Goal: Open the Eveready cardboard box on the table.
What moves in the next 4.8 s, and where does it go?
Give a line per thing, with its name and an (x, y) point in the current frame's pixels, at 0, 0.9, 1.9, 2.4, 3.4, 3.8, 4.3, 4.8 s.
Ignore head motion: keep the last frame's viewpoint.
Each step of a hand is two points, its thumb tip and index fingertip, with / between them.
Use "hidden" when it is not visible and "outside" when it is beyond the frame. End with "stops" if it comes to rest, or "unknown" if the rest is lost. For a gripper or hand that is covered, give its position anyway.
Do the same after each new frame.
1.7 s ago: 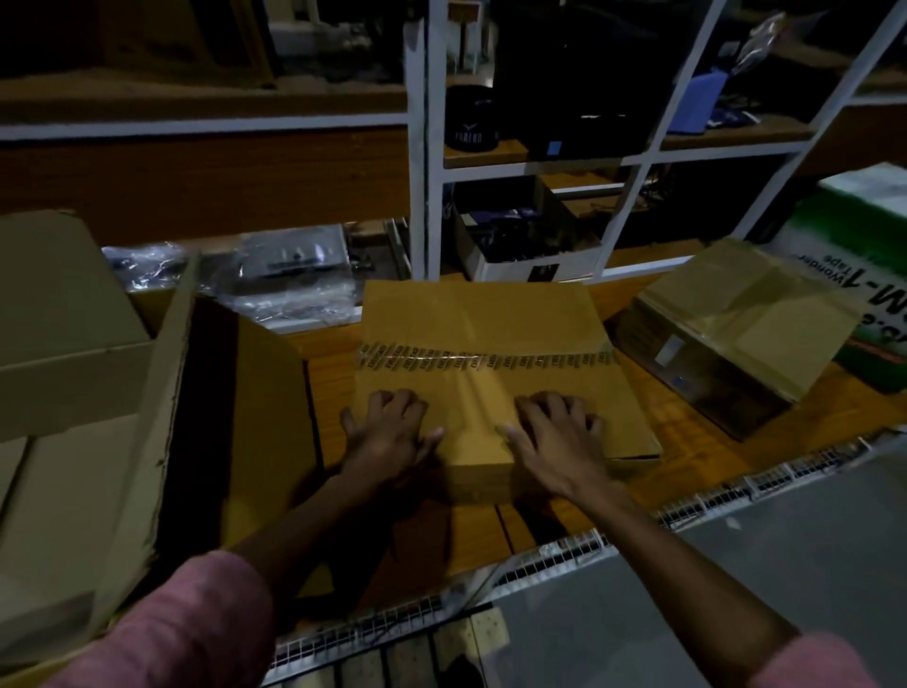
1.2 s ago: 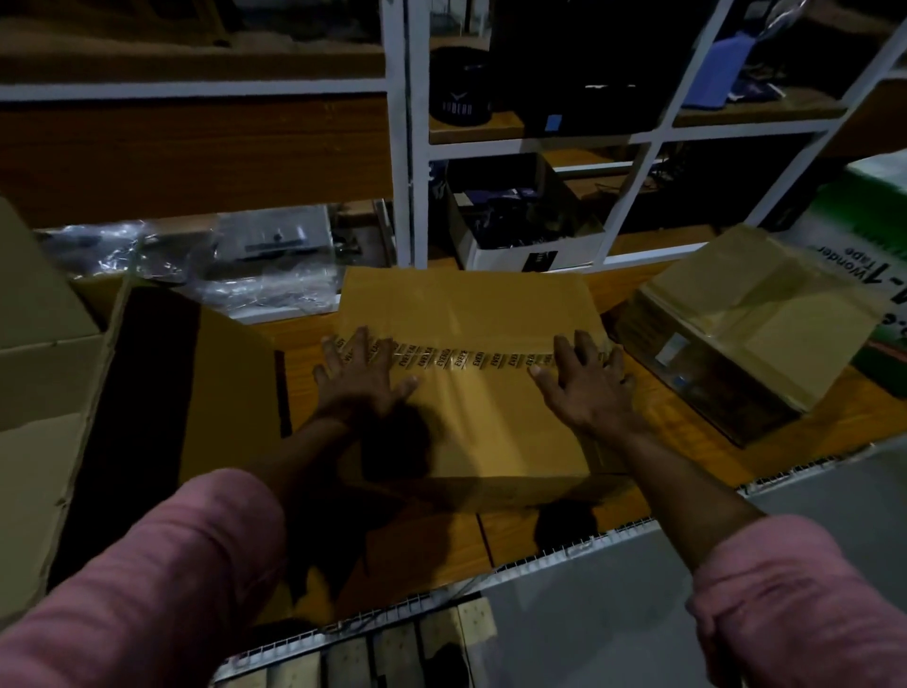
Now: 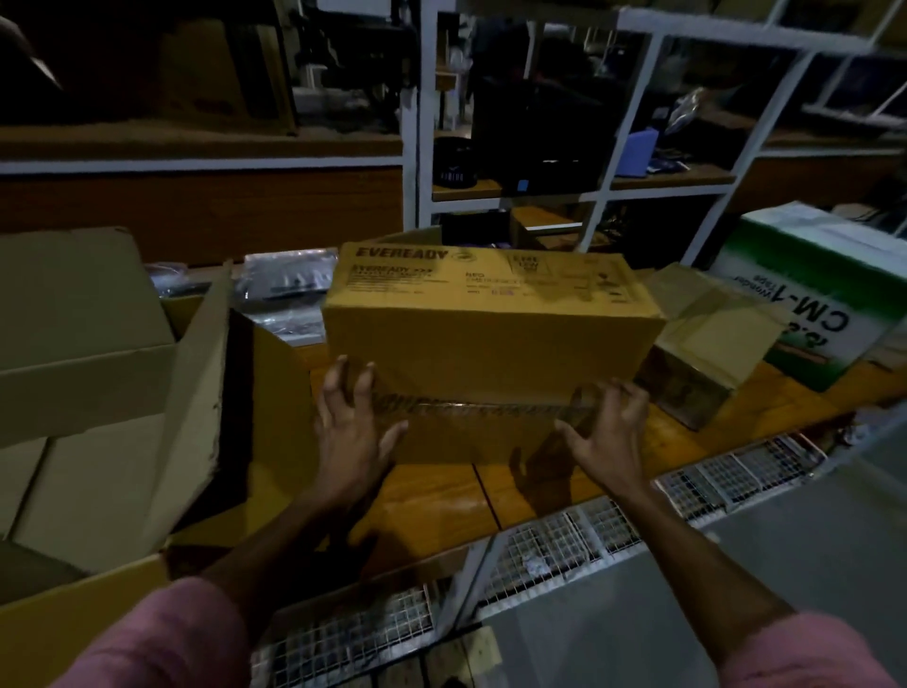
Eveready cardboard box: (489, 355) (487, 349) (507, 364) (506, 397) (515, 372) (514, 362) (499, 369) (501, 367)
left hand: (403, 423)/(371, 368) (417, 256)/(383, 247) (432, 330)/(394, 289) (455, 455)/(424, 409) (471, 436)/(436, 395) (488, 430)/(477, 382) (455, 416)/(425, 404) (462, 360)/(432, 333)
right hand: (556, 429)/(597, 390) (558, 269)/(576, 265) (590, 335)/(621, 284) (588, 442)/(594, 420) (497, 415)/(489, 391) (492, 415)/(481, 393) (508, 408)/(505, 387) (498, 320)/(502, 330)

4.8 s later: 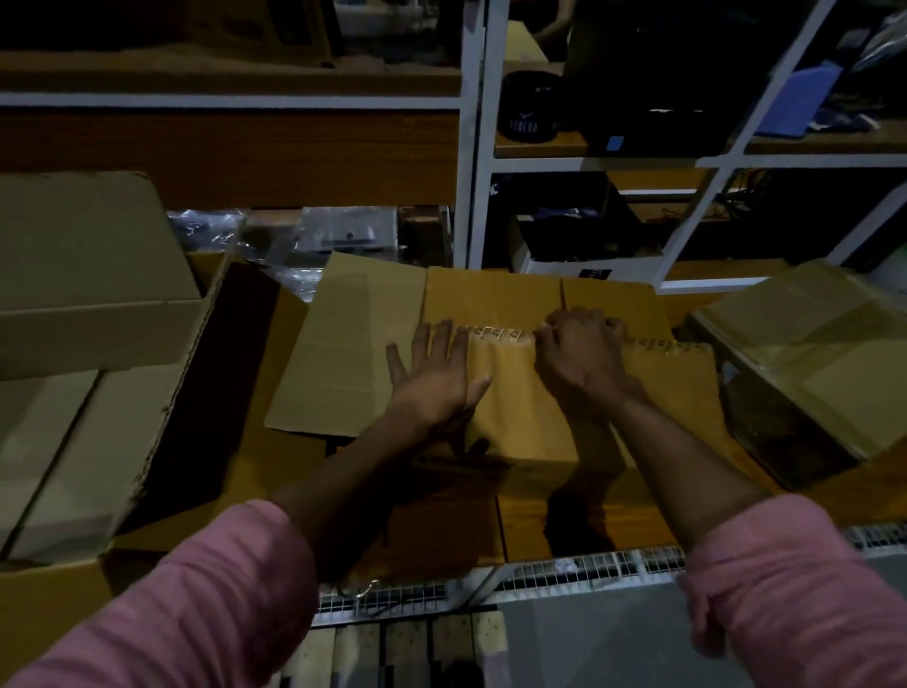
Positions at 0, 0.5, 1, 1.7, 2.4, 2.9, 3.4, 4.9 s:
Eveready cardboard box: (539, 383) (517, 402) (517, 413) (544, 409) (550, 442) (533, 469) (538, 450) (529, 448)
left hand: (488, 371)/(461, 329) (504, 419)/(480, 437) (476, 483)/(477, 452) (516, 446)/(498, 449) (506, 500)/(486, 508) (510, 500)/(498, 494) (500, 448)/(491, 421) (478, 517)/(447, 465)
right hand: (545, 324)/(551, 334) (557, 442)/(546, 434) (525, 469)/(534, 469) (659, 421)/(701, 390) (604, 474)/(608, 455) (589, 509)/(589, 497) (539, 417)/(555, 357) (618, 505)/(623, 470)

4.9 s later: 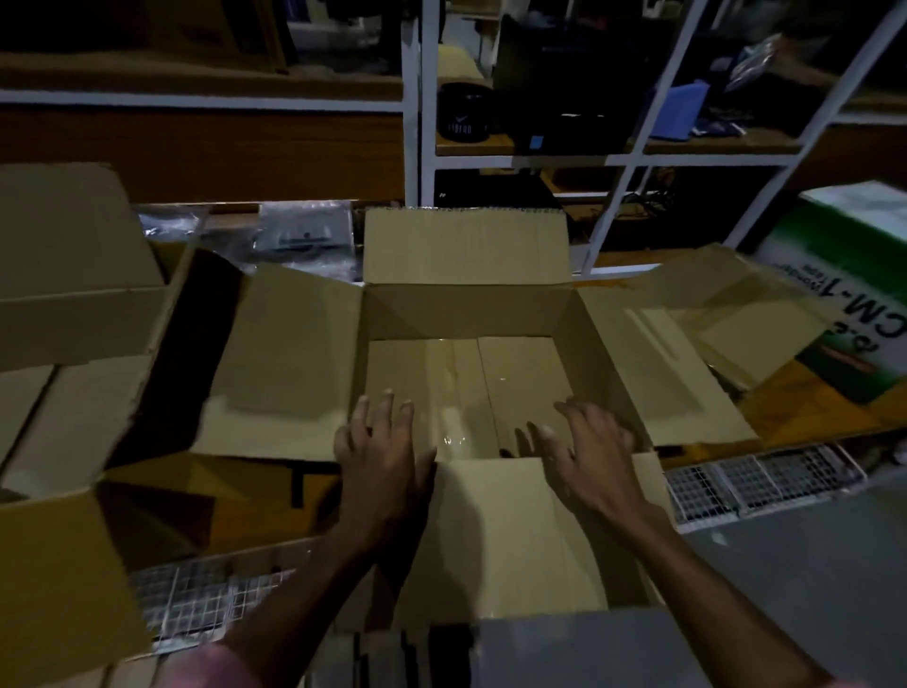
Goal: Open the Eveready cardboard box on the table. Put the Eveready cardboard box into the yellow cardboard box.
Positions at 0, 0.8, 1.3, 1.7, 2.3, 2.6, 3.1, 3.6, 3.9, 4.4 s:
Eveready cardboard box: (475, 390) (489, 394) (542, 380) (569, 341) hidden outside outside outside outside outside
left hand: (434, 451)/(406, 413) (427, 504)/(399, 458) (460, 454)/(431, 408) (412, 430)/(363, 359) unknown
right hand: (548, 426)/(554, 405) (574, 490)/(607, 456) (642, 474)/(676, 447) (719, 485)/(803, 459) outside/(152, 159) outside outside outside outside outside

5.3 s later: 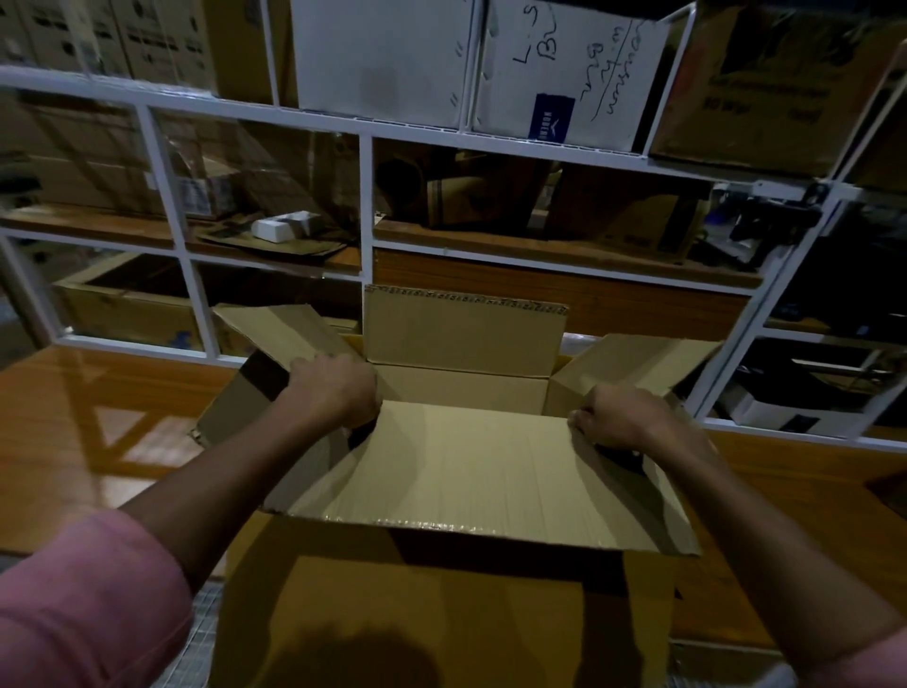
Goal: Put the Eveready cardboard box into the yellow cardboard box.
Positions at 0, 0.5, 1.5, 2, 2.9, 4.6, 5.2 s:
Eveready cardboard box: (468, 418) (460, 411) (462, 402) (456, 396) (454, 419) (461, 428) (470, 417)
left hand: (379, 391)/(358, 390) (421, 359)/(414, 351) (441, 321)/(449, 294) (431, 279)/(431, 276) (431, 349)/(422, 301) (453, 377)/(450, 362) (600, 400)/(608, 342)
right hand: (570, 410)/(585, 424) (518, 369)/(519, 374) (502, 312)/(501, 297) (497, 293)/(501, 288) (488, 348)/(491, 324) (483, 362)/(478, 345) (618, 367)/(651, 329)

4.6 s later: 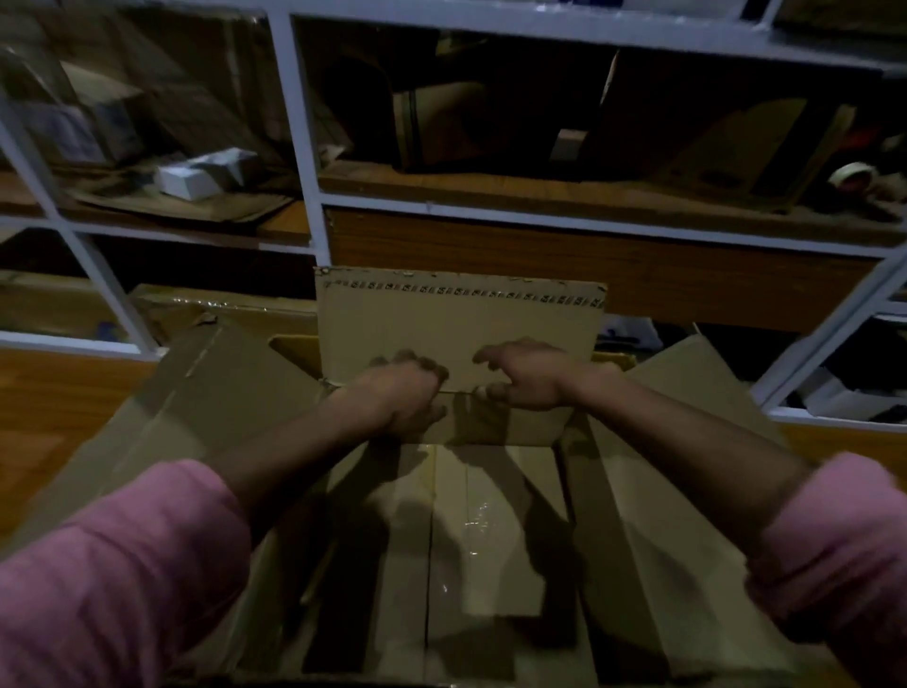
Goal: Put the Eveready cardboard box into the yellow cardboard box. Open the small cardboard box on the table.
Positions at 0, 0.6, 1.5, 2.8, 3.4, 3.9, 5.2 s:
Eveready cardboard box: (453, 489) (782, 441) stops
left hand: (440, 413)/(438, 383) (697, 527)/(717, 413) outside outside outside outside outside
right hand: (484, 389)/(478, 355) (747, 485)/(808, 392) outside outside outside outside outside

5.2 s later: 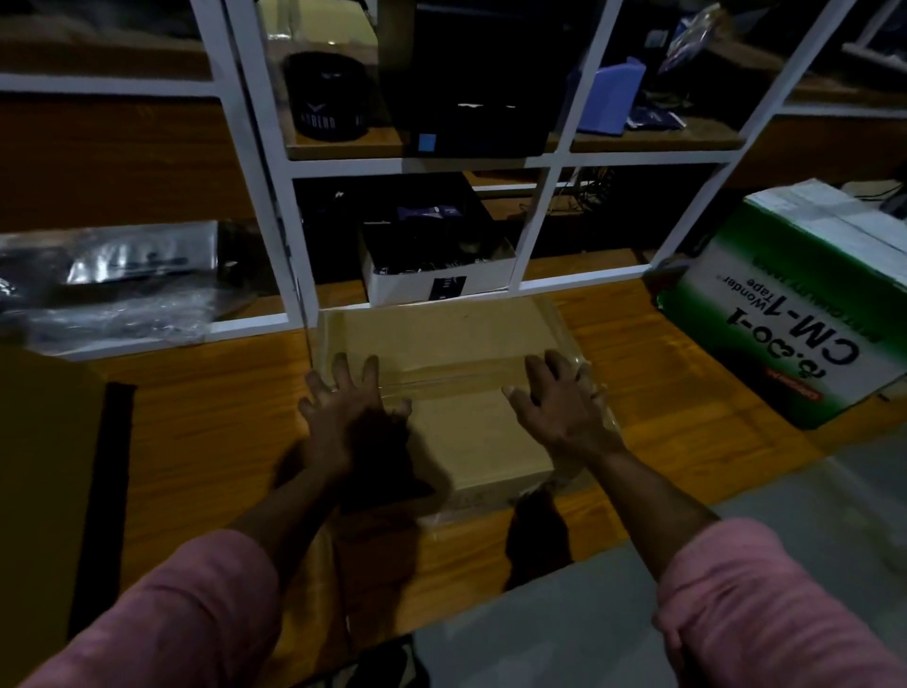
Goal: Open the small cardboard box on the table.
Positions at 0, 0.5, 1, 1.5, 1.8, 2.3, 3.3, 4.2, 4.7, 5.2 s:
small brown cardboard box: (456, 404) (457, 372) (421, 389) (422, 426) (416, 419) (422, 417) (386, 434) (385, 424) (391, 423) (409, 410)
left hand: (408, 405)/(371, 367) (399, 375)/(356, 315) (319, 487)/(263, 401) (287, 495)/(219, 408) (299, 377)/(240, 334) (320, 363)/(275, 322) (340, 559)/(287, 543) (369, 505)/(345, 459) (378, 501)/(348, 452) (370, 446)/(337, 426)
right hand: (507, 387)/(524, 370) (519, 384)/(550, 344) (494, 479)/(526, 431) (594, 418)/(623, 380) (551, 358)/(569, 331) (500, 352)/(536, 309) (477, 551)/(498, 494) (537, 438)/(550, 439) (544, 450)/(549, 449) (394, 405)/(414, 421)

